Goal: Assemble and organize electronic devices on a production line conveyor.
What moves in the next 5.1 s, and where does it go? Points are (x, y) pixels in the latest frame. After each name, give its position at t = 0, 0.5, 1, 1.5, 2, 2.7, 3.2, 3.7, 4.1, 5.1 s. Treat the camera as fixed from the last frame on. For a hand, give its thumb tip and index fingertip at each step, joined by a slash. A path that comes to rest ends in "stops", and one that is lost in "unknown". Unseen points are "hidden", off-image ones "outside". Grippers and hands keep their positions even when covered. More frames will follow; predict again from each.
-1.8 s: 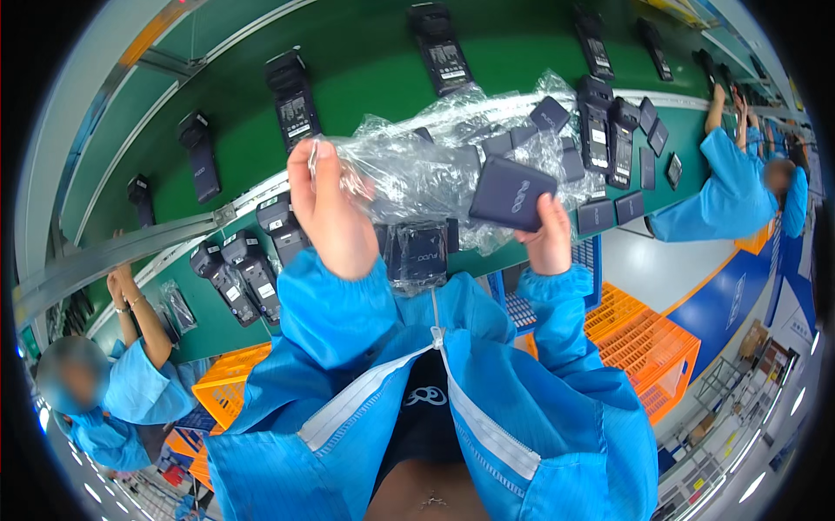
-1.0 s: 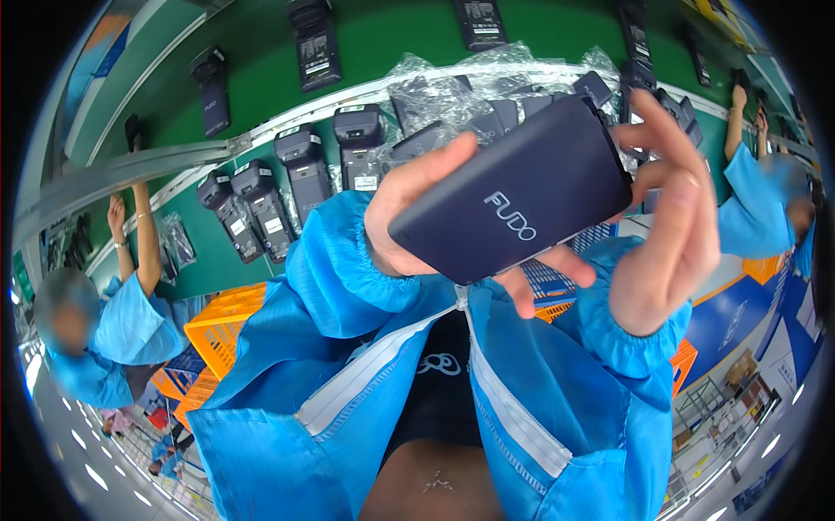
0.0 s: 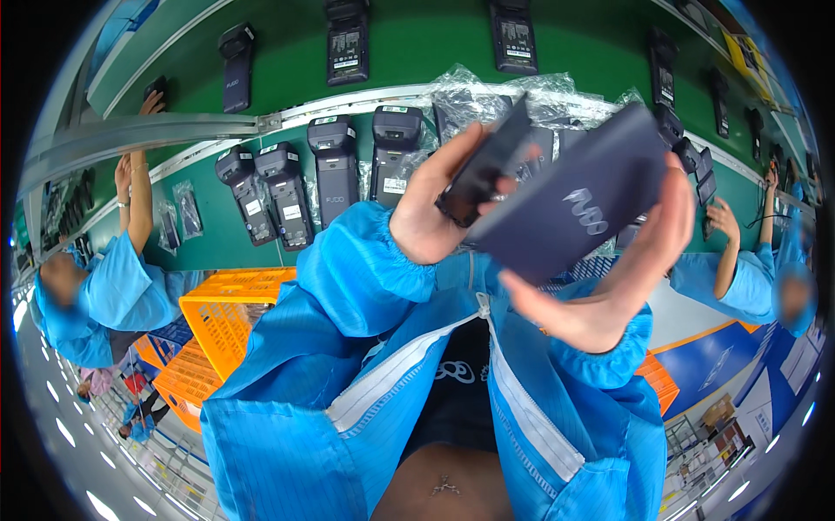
navy FUDO back cover: (574, 198) (617, 170) (568, 186) (566, 180) (511, 137) (462, 46) (450, 33) (419, 40) stops
navy FUDO back cover: (485, 163) (450, 125) (454, 139) (433, 131) (312, 61) (309, 34) (311, 38) (298, 36) (296, 39) (253, 74)
left hand: (459, 137)/(502, 119) (400, 96)/(462, 90) (368, 108)/(453, 98) (356, 115)/(427, 97) (316, 63)/(299, 51) (323, 58)/(276, 58) (305, 53)/(275, 49) (295, 52)/(268, 46) (300, 52)/(266, 46) (445, 223)/(413, 176)
right hand: (526, 259)/(679, 167) (572, 215)/(692, 157) (538, 256)/(668, 151) (536, 245)/(654, 141) (515, 193)/(537, 101) (478, 71)/(461, 28) (429, 55)/(450, 19) (433, 69)/(456, 28) (488, 178)/(502, 144) (574, 160)/(590, 139)

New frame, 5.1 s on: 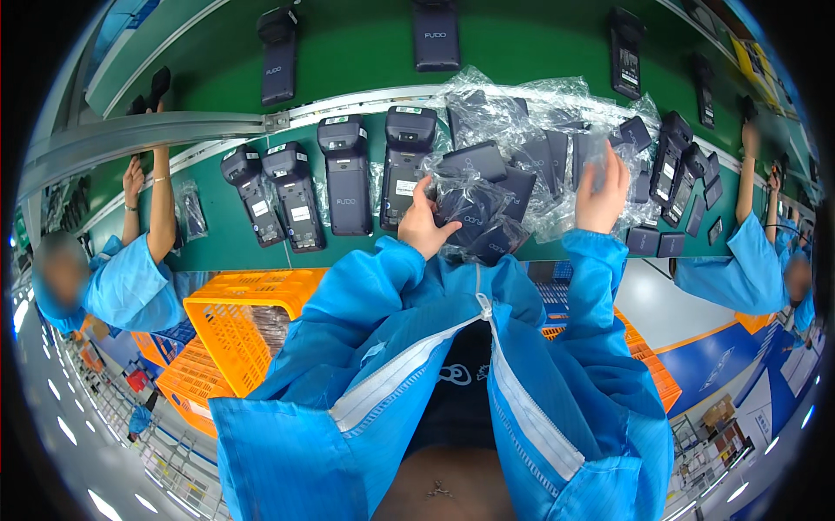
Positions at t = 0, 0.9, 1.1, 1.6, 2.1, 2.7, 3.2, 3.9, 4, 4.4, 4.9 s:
clear plastic bag: (594, 163) (631, 173) (631, 173) (631, 173) hidden hidden hidden hidden hidden hidden hidden
clear plastic bag: (493, 237) (494, 239) (517, 210) (534, 227) (568, 218) (578, 207) hidden hidden hidden hidden hidden
navy FUDO back cover: (496, 240) (494, 242) (514, 210) (527, 222) (472, 190) (497, 174) (541, 202) (568, 227) (568, 231) (568, 223) (552, 205)
left hand: (456, 227)/(424, 179) (451, 216)/(433, 178) (460, 204)/(475, 190) (469, 191)/(494, 175) (444, 173)/(469, 168) (461, 139)/(462, 125) (436, 152)/(542, 124) (485, 177)/(596, 143) (482, 193)/(598, 145) (498, 199)/(581, 141) (461, 145)/(543, 140)
right hand: (587, 166)/(604, 146) (522, 230)/(529, 217) (560, 204)/(561, 193) (580, 230)/(573, 223) (636, 203)/(628, 199) (541, 236)/(599, 153) (505, 261)/(611, 175) (509, 297)/(614, 186) (508, 300)/(611, 186) (493, 293)/(605, 192) (535, 248)/(603, 201)

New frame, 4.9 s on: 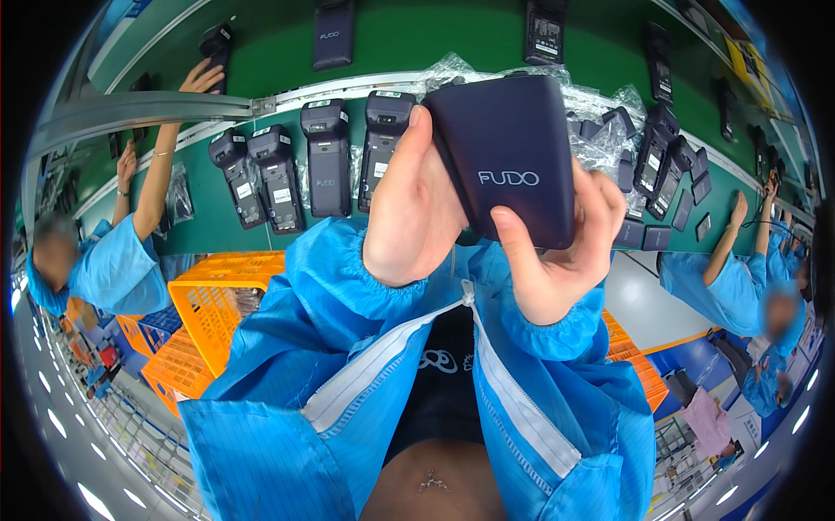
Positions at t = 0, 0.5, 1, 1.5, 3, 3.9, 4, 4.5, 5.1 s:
navy FUDO back cover: (506, 162) (563, 165) (615, 199) (617, 165) hidden hidden hidden hidden hidden
navy FUDO back cover: hidden (441, 142) (441, 341) (436, 301) (426, 177) (470, 132) (463, 137) (434, 154) (471, 14)
left hand: (414, 106)/(501, 104) (398, 116)/(445, 113) (564, 237)/(557, 234) (535, 190)/(591, 234) (393, 50)/(520, 32) (379, 90)/(435, 38) (381, 105)/(428, 53) (406, 191)/(388, 160) (364, 258)/(347, 245)
right hand: (495, 212)/(563, 161) (628, 172)/(610, 160) (714, 119)/(642, 98) (726, 205)/(652, 154) (508, 240)/(497, 222) (534, 179)/(524, 133) (503, 190)/(516, 123) (442, 178)/(449, 121) (454, 26)/(485, 6)

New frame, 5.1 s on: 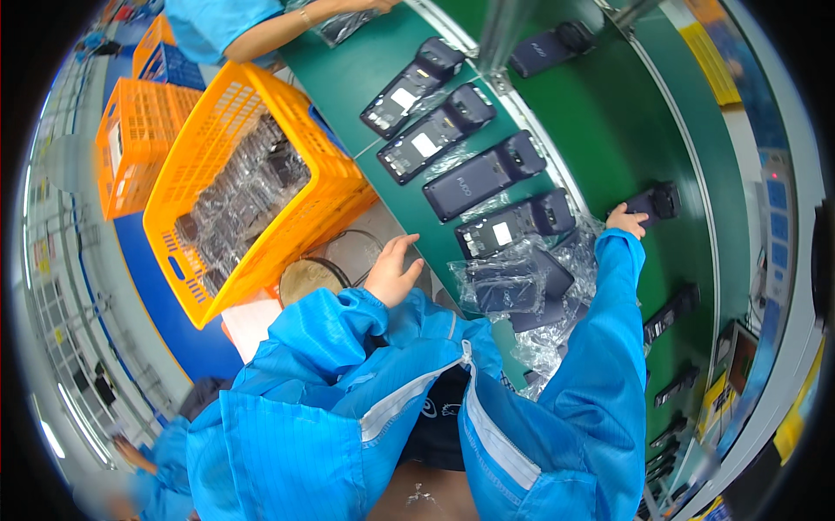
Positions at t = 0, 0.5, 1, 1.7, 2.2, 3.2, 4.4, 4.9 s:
navy FUDO back cover: (638, 210) (644, 205) (620, 193) stops
bagged navy back covers: hidden hidden hidden (295, 175) (287, 226) (535, 323) hidden hidden
left hand: (419, 263)/(416, 237) (386, 287)/(377, 267) (266, 205)/(262, 202) (306, 170)/(306, 180) (284, 261)/(306, 228) (522, 276)/(534, 302) (617, 342)/(637, 319) (465, 366)/(476, 372)
right hand: (624, 203)/(649, 217) (632, 192)/(657, 209) (465, 224)/(478, 190) (344, 225)/(347, 196) (274, 236)/(293, 198) (549, 366)/(563, 368) (407, 375)/(406, 373) (464, 371)/(457, 376)

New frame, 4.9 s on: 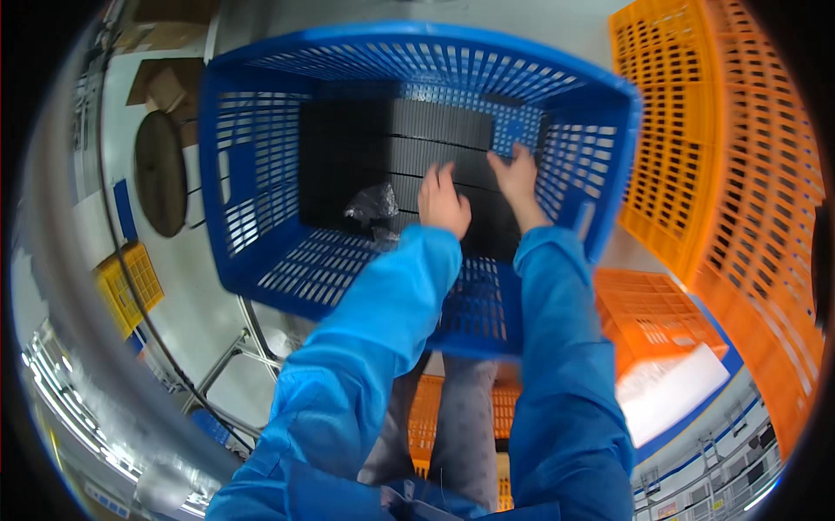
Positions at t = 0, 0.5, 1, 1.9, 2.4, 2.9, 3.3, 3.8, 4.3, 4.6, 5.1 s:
stack of black batteries: (480, 130) (481, 133) (484, 131) (486, 142) (494, 142) (488, 263) hidden outside outside outside outside
stack of black batteries: (444, 122) (444, 122) (444, 122) (447, 118) (446, 112) (389, 175) hidden outside outside (297, 519) outside
left hand: (460, 196)/(449, 163) (451, 149)/(445, 124) (468, 149)/(453, 126) (482, 133)/(446, 103) (463, 124)/(453, 103) (382, 193)/(407, 176) outside outside (314, 517)/(316, 508) (321, 509)/(319, 502) outside
right hand: (489, 154)/(515, 144) (481, 144)/(527, 118) (485, 133)/(518, 126) (533, 185)/(527, 169) (540, 181)/(534, 168) (581, 306)/(554, 252) unknown

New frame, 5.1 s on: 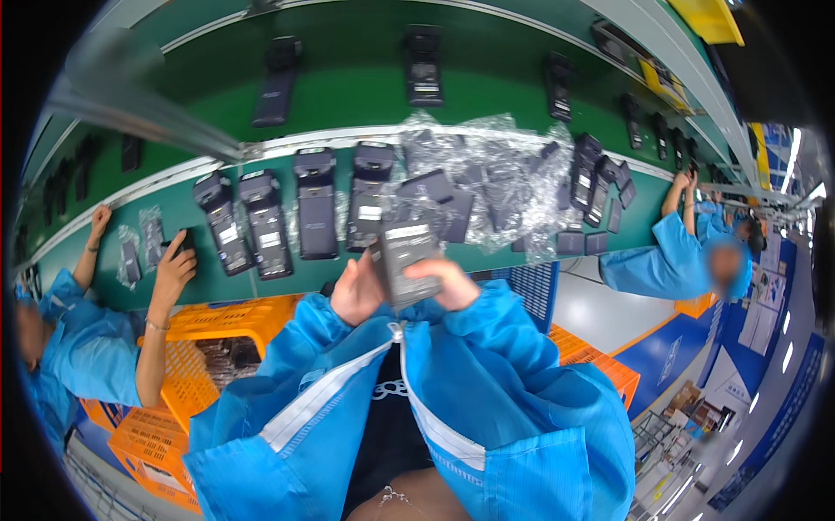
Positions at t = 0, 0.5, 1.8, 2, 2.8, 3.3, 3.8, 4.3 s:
stack of black batteries: (407, 264) (397, 271) (258, 318) (245, 325) (246, 313) (294, 296) (304, 282) (250, 286)
flat black battery: hidden hidden (273, 226) (267, 245) (267, 233) stops
flat black battery: hidden hidden hidden hidden hidden hidden (365, 245) (375, 210)
left hand: (347, 257)/(374, 230) (377, 281)/(399, 250) (245, 324)/(248, 291) (234, 329)/(234, 302) (235, 316)/(239, 299) (290, 285)/(296, 274) (304, 279)/(314, 269) (249, 279)/(253, 272)
right hand: (412, 267)/(395, 243) (397, 271)/(400, 253) (269, 239)/(282, 219) (276, 278)/(267, 255) (276, 254)/(266, 220) (296, 321)/(299, 259) (347, 253)/(376, 233) (362, 217)/(388, 200)

